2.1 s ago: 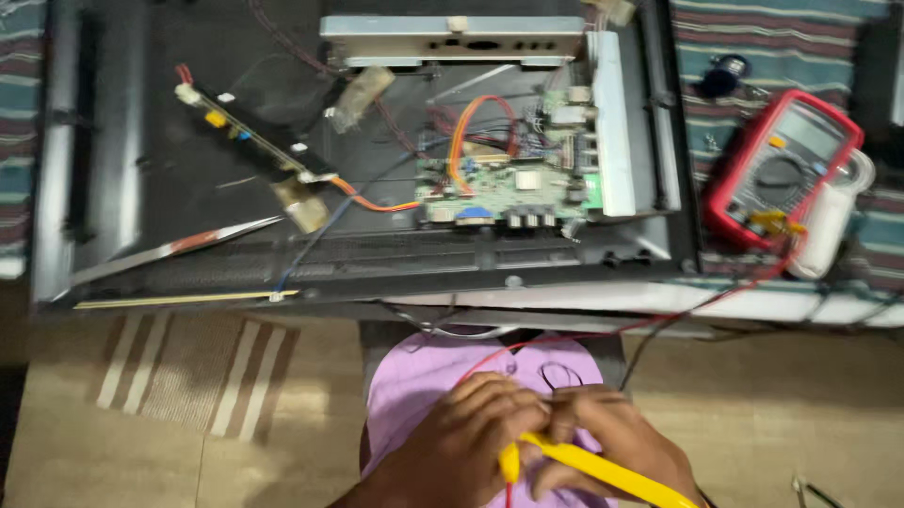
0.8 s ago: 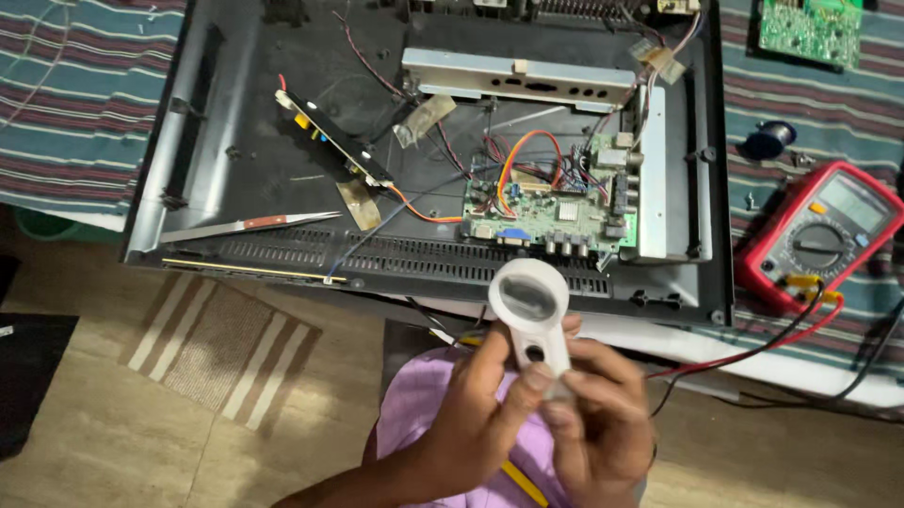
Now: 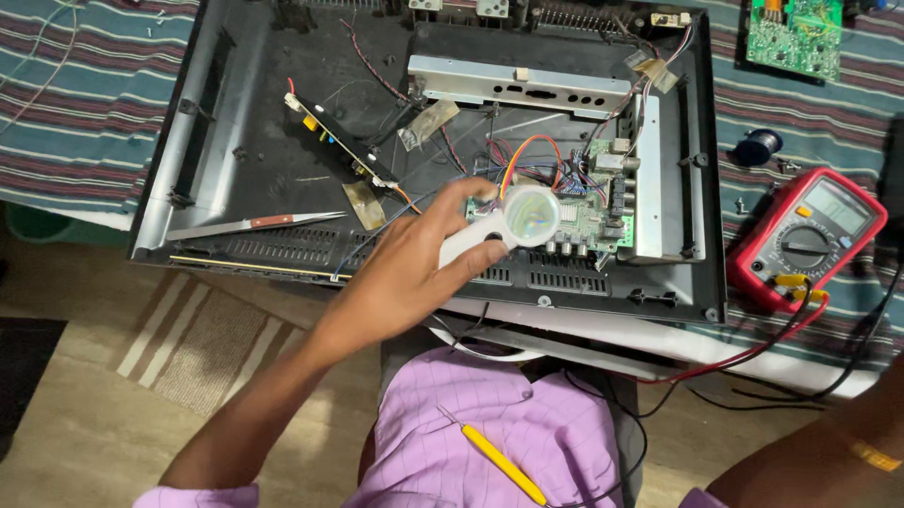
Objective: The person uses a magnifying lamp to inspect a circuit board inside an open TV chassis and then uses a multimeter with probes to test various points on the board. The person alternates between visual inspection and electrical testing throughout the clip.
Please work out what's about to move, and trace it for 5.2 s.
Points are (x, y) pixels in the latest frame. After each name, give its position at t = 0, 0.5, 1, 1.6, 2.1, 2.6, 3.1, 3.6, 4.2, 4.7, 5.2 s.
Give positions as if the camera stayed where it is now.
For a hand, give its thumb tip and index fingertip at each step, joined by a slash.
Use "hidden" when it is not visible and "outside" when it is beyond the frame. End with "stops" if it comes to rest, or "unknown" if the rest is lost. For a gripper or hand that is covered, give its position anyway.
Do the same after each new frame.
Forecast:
white handheld magnifier: (501, 230) (501, 221) (499, 218) (502, 217) (506, 217) (511, 207) (499, 200) stops
gray soldering iron: hidden hidden hidden hidden hidden (787, 267) (673, 263) (648, 249) (635, 256) stops
left hand: (503, 257)/(488, 203) (494, 253)/(492, 201) (491, 250)/(492, 200) (487, 255)/(489, 220) (481, 258)/(495, 226) (481, 255)/(497, 222) (470, 254)/(485, 220) stops
right hand: (841, 328)/(864, 314) (837, 307)/(858, 292) (839, 281)/(860, 267) (840, 275)/(858, 264) (833, 259)/(852, 249) (742, 248)/(758, 238) (600, 231)/(618, 227) (576, 228)/(592, 221) (559, 227)/(580, 217) stops

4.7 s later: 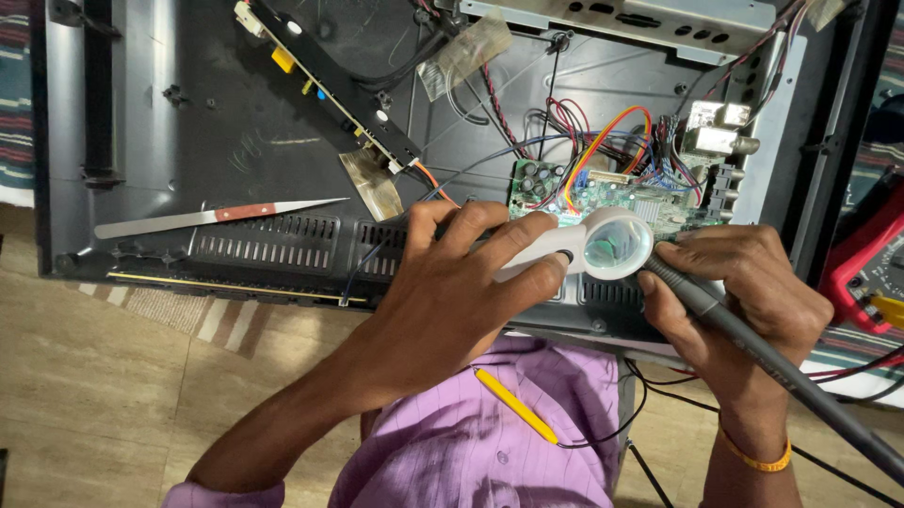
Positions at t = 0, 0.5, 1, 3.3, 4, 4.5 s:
white handheld magnifier: (581, 247) (581, 249) (580, 251) (667, 372) outside outside
gray soldering iron: (749, 339) (746, 343) (745, 344) outside hidden hidden
left hand: (519, 303)/(555, 270) (524, 302)/(555, 270) (521, 303)/(553, 271) (596, 380)/(605, 360) outside/(677, 485) (452, 376)/(450, 362)
right hand: (642, 267)/(674, 263) (640, 269)/(670, 260) (638, 268)/(671, 259) outside outside outside

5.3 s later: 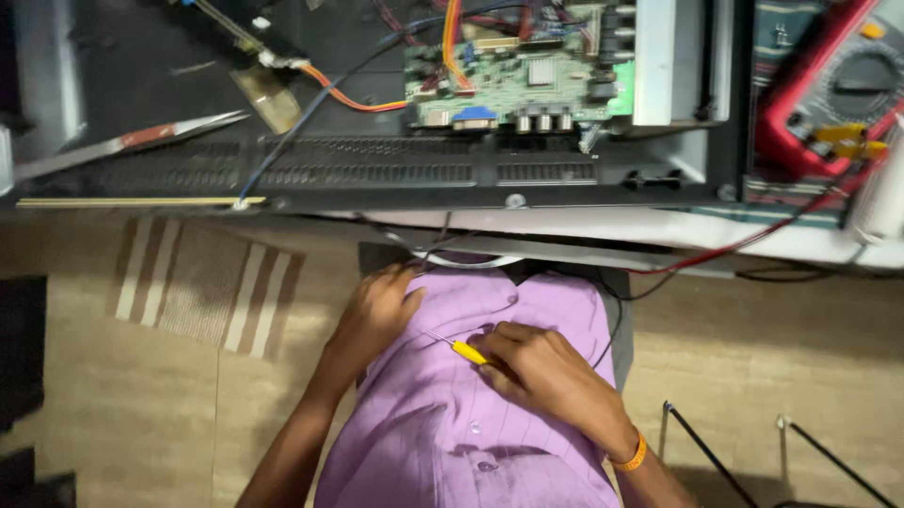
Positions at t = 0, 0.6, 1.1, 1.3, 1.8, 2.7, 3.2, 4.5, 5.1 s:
yellow probe with black lead: (477, 357) (520, 383) (535, 450) outside hidden hidden (77, 348) outside outside
yellow probe with red lead: hidden hidden hidden hidden hidden (703, 311) hidden (640, 116) (632, 118)
left hand: (426, 290)/(420, 273) (467, 367)/(468, 350) (518, 360)/(494, 348) (589, 377)/(596, 340) (631, 370)/(637, 297) (476, 388)/(470, 316) (291, 213)/(292, 203) (460, 52)/(451, 43) (455, 49)/(446, 42)
right hand: (483, 374)/(474, 349) (613, 276)/(622, 282) (625, 294)/(632, 297) (682, 350)/(668, 327) (616, 324)/(617, 305) (733, 243)/(751, 228) outside (573, 92)/(593, 77) (567, 95)/(586, 83)

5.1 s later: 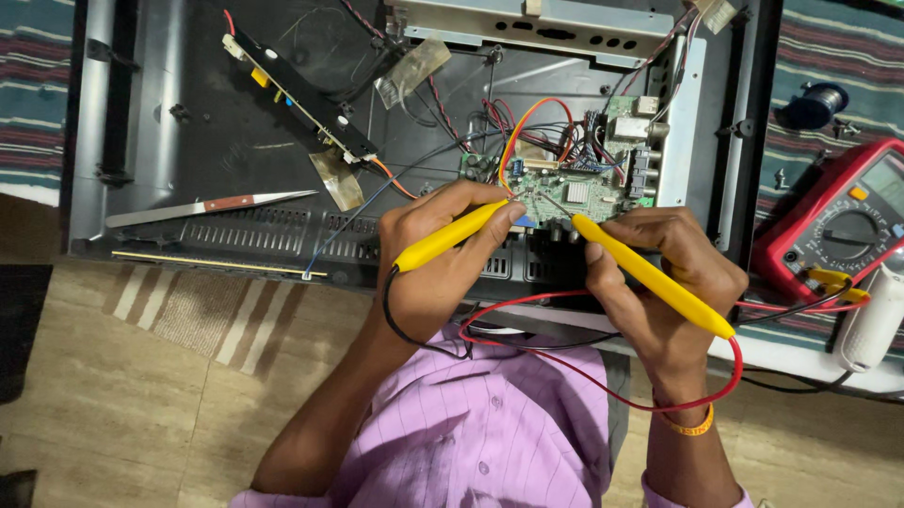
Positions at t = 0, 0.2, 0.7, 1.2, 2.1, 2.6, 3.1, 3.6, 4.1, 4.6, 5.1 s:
yellow probe with black lead: (451, 236) (450, 234) (453, 237) (449, 238) (444, 240) (441, 239) (400, 265) (408, 260) (427, 274) (412, 257) (412, 257)
yellow probe with red lead: (651, 275) (645, 276) (637, 275) (630, 276) (625, 280) (626, 278) (664, 283) (657, 284) (653, 288) (645, 289) (632, 282)
left hand: (513, 210)/(504, 199) (513, 208)/(505, 197) (513, 210)/(507, 200) (506, 211)/(499, 199) (511, 215)/(503, 200) (511, 214)/(502, 206) (477, 212)/(453, 233) (484, 215)/(459, 240) (471, 210)/(445, 241) (461, 198)/(439, 228) (464, 195)/(438, 227)
right hand: (597, 244)/(614, 237) (590, 244)/(611, 234) (584, 242)/(607, 235) (576, 247)/(598, 237) (575, 250)/(594, 238) (574, 248)/(598, 239) (610, 241)/(625, 230) (606, 241)/(614, 220) (599, 242)/(609, 227) (583, 245)/(601, 236) (573, 240)/(592, 230)

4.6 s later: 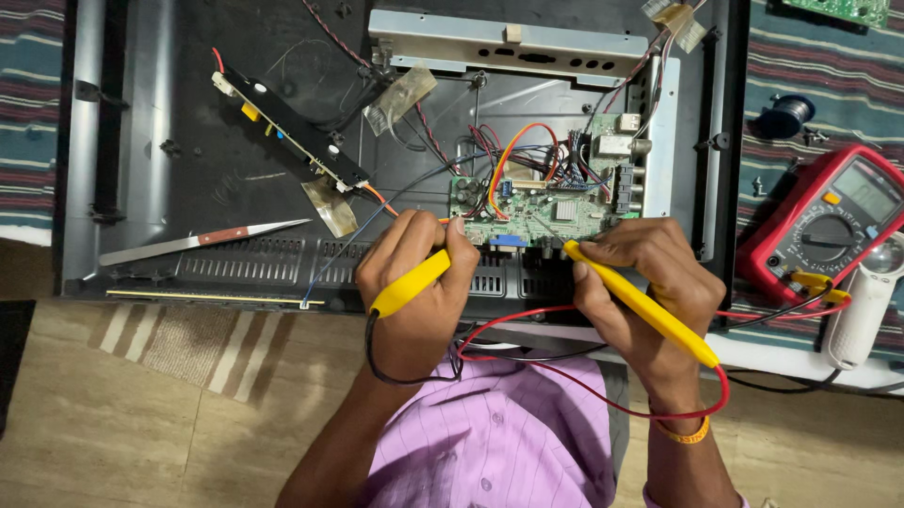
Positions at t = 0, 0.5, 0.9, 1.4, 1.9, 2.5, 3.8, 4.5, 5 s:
yellow probe with red lead: (641, 303) (628, 296) (628, 296) (625, 296) (622, 295) (645, 303) (635, 300) stops

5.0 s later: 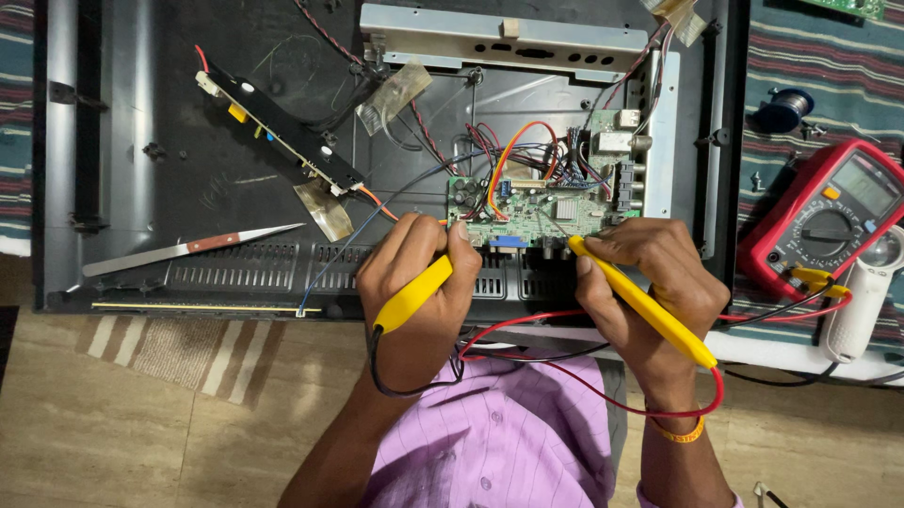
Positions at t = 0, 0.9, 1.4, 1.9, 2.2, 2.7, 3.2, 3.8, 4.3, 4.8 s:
right hand: (585, 250)/(598, 248) (584, 252)/(595, 246) (575, 266)/(589, 254) (579, 258)/(592, 250) (575, 259)/(588, 249) (573, 257)/(588, 250) (574, 257)/(586, 249) (582, 253)/(599, 251) (580, 249)/(597, 241) (576, 246)/(587, 239)

